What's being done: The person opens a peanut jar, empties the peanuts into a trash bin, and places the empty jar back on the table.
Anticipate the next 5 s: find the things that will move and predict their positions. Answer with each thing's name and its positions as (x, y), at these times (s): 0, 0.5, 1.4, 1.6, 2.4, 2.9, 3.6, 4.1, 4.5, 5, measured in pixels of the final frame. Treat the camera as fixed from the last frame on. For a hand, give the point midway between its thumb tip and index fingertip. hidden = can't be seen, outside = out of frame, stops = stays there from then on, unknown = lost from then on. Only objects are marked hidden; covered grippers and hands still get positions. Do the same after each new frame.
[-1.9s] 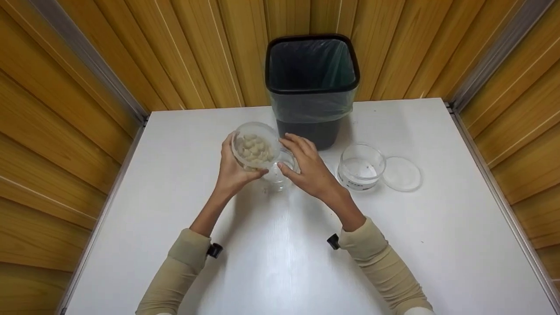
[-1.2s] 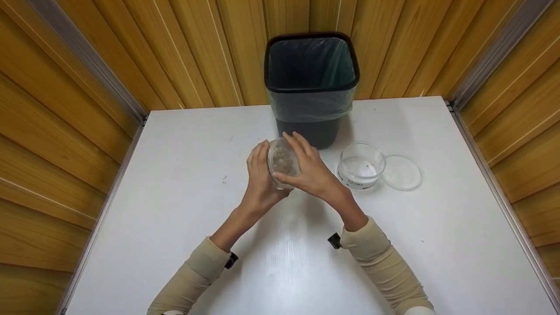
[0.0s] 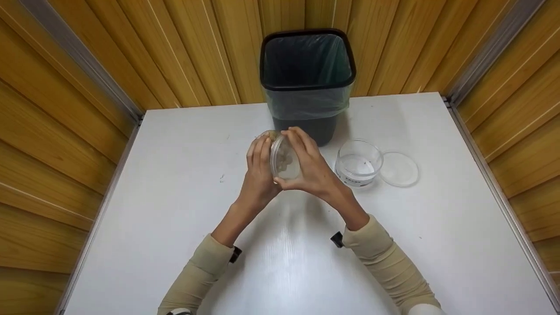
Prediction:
clear plastic jar: (274, 157) (278, 160) (278, 159) (276, 164) (276, 166) (279, 164) (260, 153) (240, 152) (224, 151) (200, 146)
round translucent lid: (286, 157) (292, 160) (302, 157) (300, 163) (297, 165) (305, 163) (308, 161) (294, 164) (271, 168) (259, 171)
peanuts in shells: (283, 158) (289, 163) (290, 161) (290, 164) (288, 167) (280, 166) (256, 155) (237, 154) (221, 153) (197, 149)
left hand: (284, 161) (294, 165) (295, 167) (294, 169) (292, 172) (288, 171) (257, 160) (238, 158) (222, 158) (200, 155)
right hand: (283, 158) (288, 167) (296, 161) (295, 165) (293, 171) (300, 173) (305, 162) (293, 167) (277, 173) (255, 174)

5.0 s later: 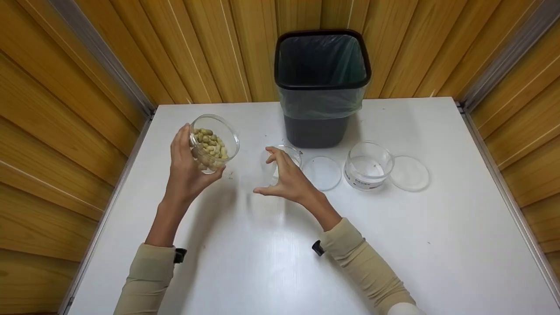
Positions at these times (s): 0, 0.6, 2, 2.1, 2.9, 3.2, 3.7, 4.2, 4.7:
clear plastic jar: (213, 142) (197, 144) (207, 148) (207, 147) (218, 143) (226, 139) (241, 137) (252, 136) (254, 133)
round translucent lid: (270, 170) (244, 175) (241, 179) (241, 179) (246, 176) stops
peanuts in shells: (210, 145) (194, 149) (204, 153) (204, 152) (216, 146) (224, 143) (237, 141) (248, 138) (250, 137)
left hand: (212, 151) (198, 152) (206, 155) (207, 155) (218, 150) (225, 147) (239, 144) (249, 143) (251, 141)
right hand: (265, 172) (243, 187) (233, 179) (235, 178) (257, 180) (295, 165) (358, 124) (373, 93) (372, 79)

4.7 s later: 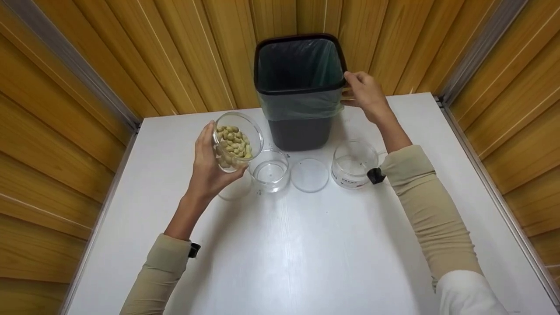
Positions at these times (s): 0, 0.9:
clear plastic jar: (237, 140) (231, 118)
peanuts in shells: (234, 144) (227, 122)
left hand: (235, 148) (229, 125)

